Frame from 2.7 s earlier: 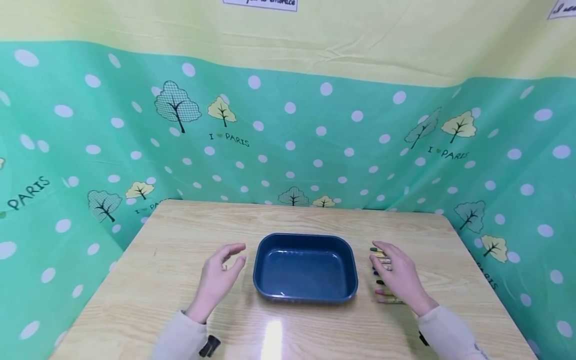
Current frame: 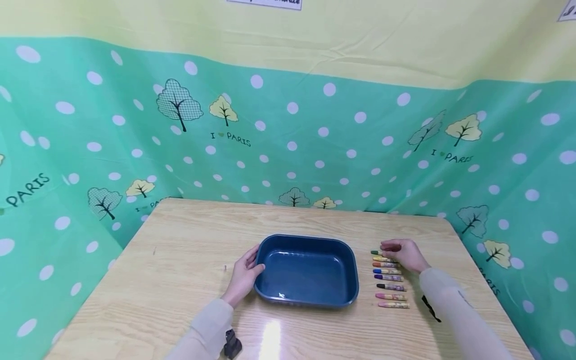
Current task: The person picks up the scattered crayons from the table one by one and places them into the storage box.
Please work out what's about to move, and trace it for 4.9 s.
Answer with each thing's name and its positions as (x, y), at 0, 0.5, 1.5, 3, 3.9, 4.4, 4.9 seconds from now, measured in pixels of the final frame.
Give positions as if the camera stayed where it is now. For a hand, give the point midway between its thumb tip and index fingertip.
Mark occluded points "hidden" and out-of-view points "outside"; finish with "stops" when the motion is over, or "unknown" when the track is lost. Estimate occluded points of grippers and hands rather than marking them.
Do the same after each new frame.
green crayon: (383, 253) (382, 251) (381, 235) (320, 248) (316, 259) stops
right hand: (380, 249) (379, 252) (377, 237) (315, 248) (311, 261) (311, 257) (308, 254)

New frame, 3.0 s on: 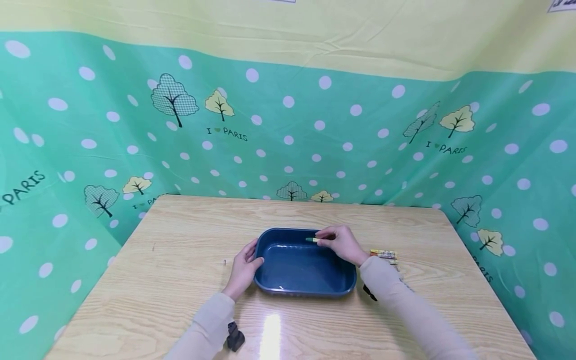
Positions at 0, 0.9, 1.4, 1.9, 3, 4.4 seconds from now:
green crayon: (318, 241) (314, 252) stops
right hand: (313, 241) (309, 254) (309, 250) (306, 247) (365, 229) (381, 247)

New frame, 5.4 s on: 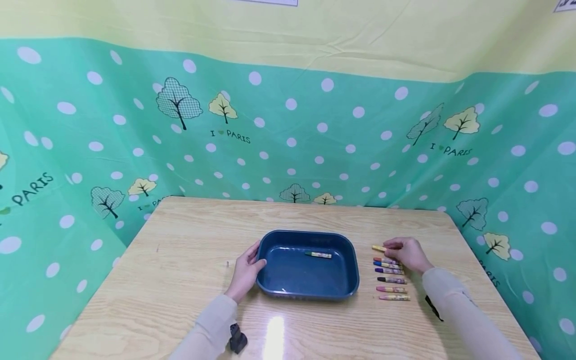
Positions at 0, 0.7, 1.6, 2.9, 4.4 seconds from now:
yellow crayon: (383, 249) (364, 234) (326, 240) (316, 250) (318, 250)
right hand: (383, 250) (363, 234) (324, 240) (314, 251) (320, 242)

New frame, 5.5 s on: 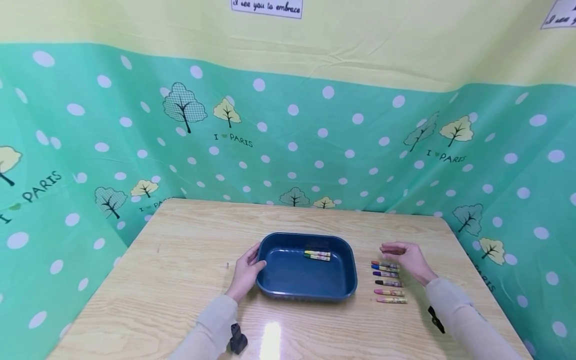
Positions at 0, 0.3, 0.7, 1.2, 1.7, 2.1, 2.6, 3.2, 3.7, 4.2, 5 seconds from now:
orange crayon: (384, 263) (384, 263) (384, 263) (383, 259) (383, 258) (386, 256) (374, 245) (346, 242) (331, 248) (322, 251) (315, 257)
right hand: (382, 251) (384, 257) (383, 261) (382, 259) (381, 260) (383, 257) (371, 246) (342, 244) (329, 248) (319, 251) (310, 258)

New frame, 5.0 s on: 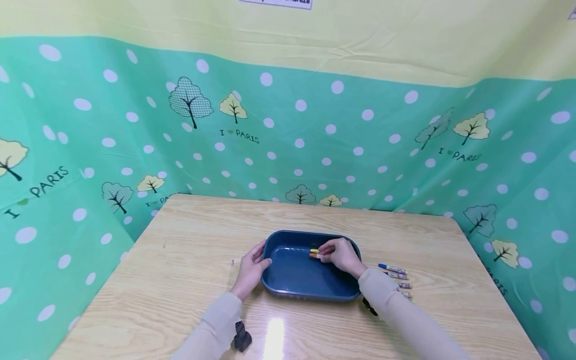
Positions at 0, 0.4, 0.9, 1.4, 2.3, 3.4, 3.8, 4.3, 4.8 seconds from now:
right hand: (316, 257) (317, 256) (316, 254) (312, 253) (347, 242) (389, 260) (388, 266) (386, 266) (385, 262)

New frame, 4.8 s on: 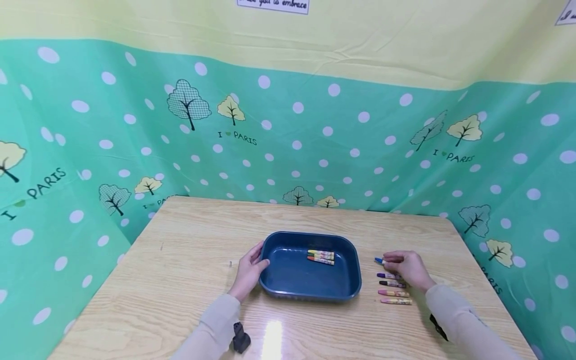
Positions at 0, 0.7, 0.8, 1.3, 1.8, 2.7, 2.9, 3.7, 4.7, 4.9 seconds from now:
blue crayon: (386, 262) (370, 241) (365, 240) (343, 247) (330, 254) (318, 261) stops
right hand: (382, 262) (367, 241) (362, 240) (338, 248) (325, 254) (312, 262) (312, 262) (311, 255) (349, 250) (362, 251)

